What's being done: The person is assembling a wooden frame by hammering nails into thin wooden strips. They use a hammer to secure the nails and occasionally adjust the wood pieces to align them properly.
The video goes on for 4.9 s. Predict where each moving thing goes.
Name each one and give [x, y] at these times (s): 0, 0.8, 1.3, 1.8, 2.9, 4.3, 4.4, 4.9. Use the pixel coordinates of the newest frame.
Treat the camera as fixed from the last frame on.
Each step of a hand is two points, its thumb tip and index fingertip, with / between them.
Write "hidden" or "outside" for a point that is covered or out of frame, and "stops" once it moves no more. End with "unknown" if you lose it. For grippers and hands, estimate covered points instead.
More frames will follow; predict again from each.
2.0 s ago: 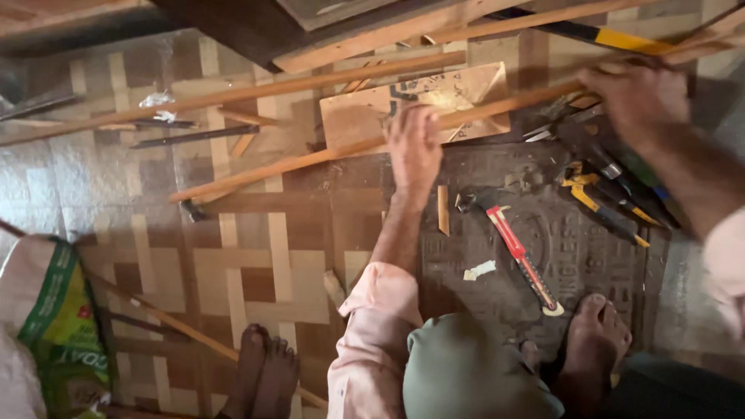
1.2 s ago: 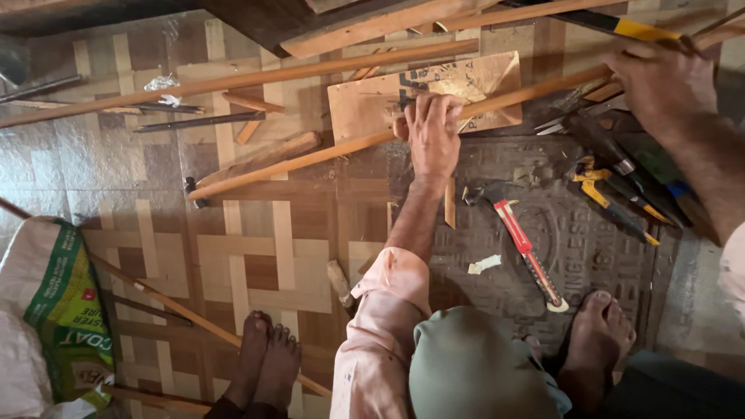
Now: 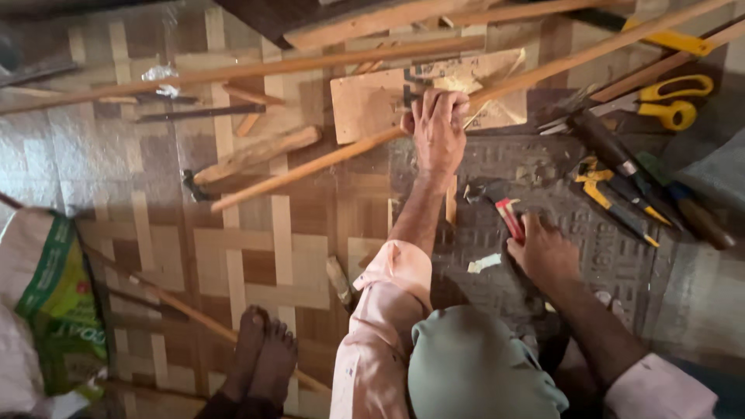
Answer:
long thin wooden strip: [477, 99] [473, 104] [484, 104] [472, 110] [481, 98] [486, 94] [488, 94] [496, 92]
red-handled claw hammer: [517, 233] [512, 142] [522, 150] [516, 149] [537, 232] [529, 233] stops
left hand: [464, 109]/[465, 103] [467, 110]/[467, 103] [461, 109]/[464, 99] [417, 134]/[428, 112] [409, 94]/[415, 87] [393, 82]/[397, 73] [389, 86]/[395, 63] [414, 95]/[418, 88]
right hand: [505, 244]/[524, 231] [506, 148]/[516, 119] [515, 149]/[523, 116] [511, 157]/[520, 128] [528, 229]/[522, 229] [535, 107]/[517, 79] [543, 111]/[523, 80] [585, 87]/[565, 69]

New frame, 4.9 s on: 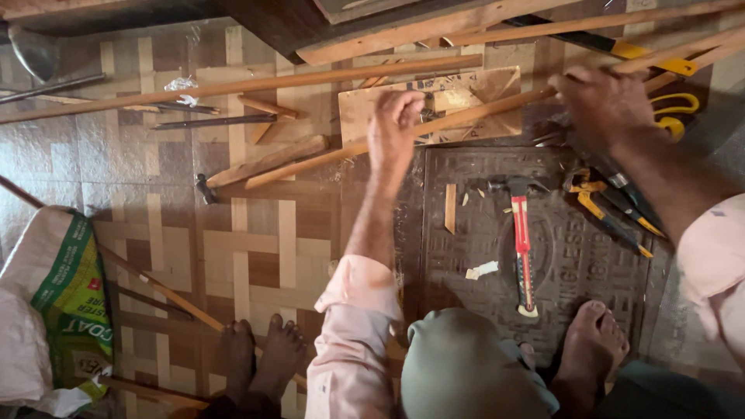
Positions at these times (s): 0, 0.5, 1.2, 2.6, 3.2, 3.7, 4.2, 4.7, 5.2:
long thin wooden strip: [495, 106] [493, 102] [498, 98] [508, 92] [509, 101] [499, 107] [518, 107] [516, 100] [511, 104]
red-handled claw hammer: [523, 239] [523, 239] [523, 239] [511, 142] [531, 146] [527, 148] [520, 158] [531, 226] [534, 221]
left hand: [417, 104]/[421, 98] [454, 119]/[455, 113] [460, 113]/[461, 107] [458, 110]/[458, 102] [450, 133]/[460, 115] [458, 130]/[465, 116] [459, 130]/[460, 118] [484, 115]/[502, 93] [401, 113]/[381, 101]
right hand: [576, 102]/[558, 85] [581, 85]/[582, 74] [516, 210]/[544, 213] [510, 163]/[518, 149] [527, 169]/[541, 142] [521, 166]/[533, 142] [519, 175]/[525, 168] [522, 236]/[522, 239] [526, 230]/[531, 219]

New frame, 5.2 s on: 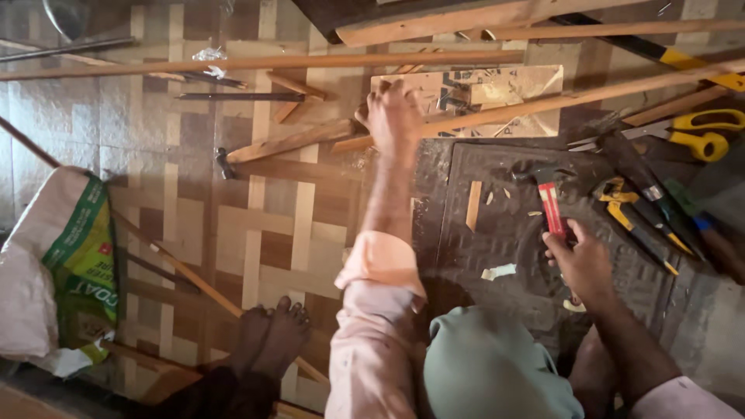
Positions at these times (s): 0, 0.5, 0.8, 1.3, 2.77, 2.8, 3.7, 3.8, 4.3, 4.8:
long thin wooden strip: [540, 105] [540, 105] [540, 105] [547, 105] [558, 98] [558, 98] [564, 97] stops
red-handled claw hammer: [555, 226] [550, 226] [547, 229] [547, 229] [547, 229] [547, 229] [547, 229] [547, 229] [554, 224] [547, 147]
left hand: [433, 102]/[413, 88] [426, 102]/[416, 95] [412, 98]/[407, 93] [414, 96]/[411, 94] [496, 106]/[497, 101] [497, 107]/[499, 101] [503, 111]/[503, 107] [502, 113]/[503, 108] [501, 117]/[502, 110] [500, 113]/[500, 104]
right hand: [546, 233]/[552, 223] [537, 234]/[552, 232] [548, 223]/[562, 215] [577, 117]/[583, 87] [646, 98]/[626, 83] [646, 98]/[628, 83] [644, 91]/[628, 83] [645, 88]/[635, 73] [539, 214]/[557, 196] [535, 149]/[548, 122]

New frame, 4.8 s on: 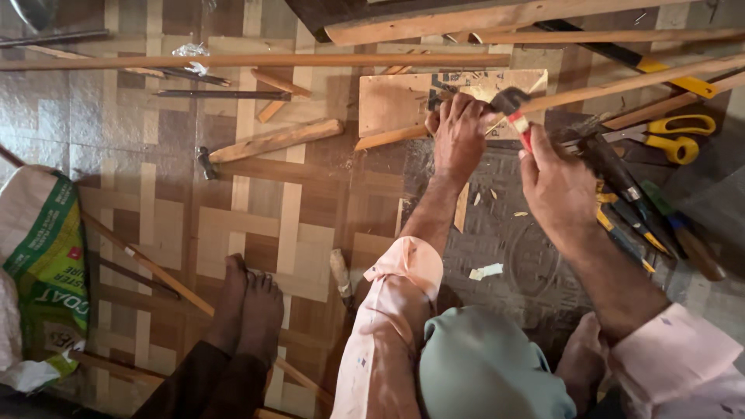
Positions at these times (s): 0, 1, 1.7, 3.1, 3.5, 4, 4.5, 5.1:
long thin wooden strip: [553, 100] [554, 99] [565, 98] [589, 89] [584, 92] [598, 97] stops
red-handled claw hammer: [534, 149] [533, 150] [536, 238] [526, 241] stops
left hand: [486, 114]/[486, 105] [482, 121]/[481, 106] [498, 116]/[506, 99] [398, 63]/[395, 61] [416, 99]/[416, 91] [475, 113]/[473, 109] stops
right hand: [522, 152]/[534, 124] [523, 147]/[536, 123] [523, 228]/[518, 228] [564, 140]/[576, 117] [581, 107]/[586, 91] [630, 105]/[633, 91] [639, 90]/[637, 82] [509, 250]/[531, 224]

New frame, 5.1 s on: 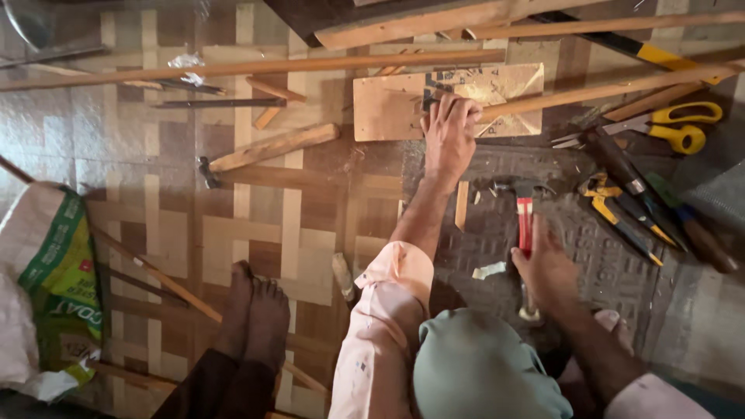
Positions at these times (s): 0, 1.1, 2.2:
long thin wooden strip: [600, 91] [618, 102] [602, 102]
red-handled claw hammer: [526, 240] [536, 162] [529, 160]
right hand: [515, 250]/[537, 223] [532, 178]/[546, 148] [531, 176]/[540, 150]

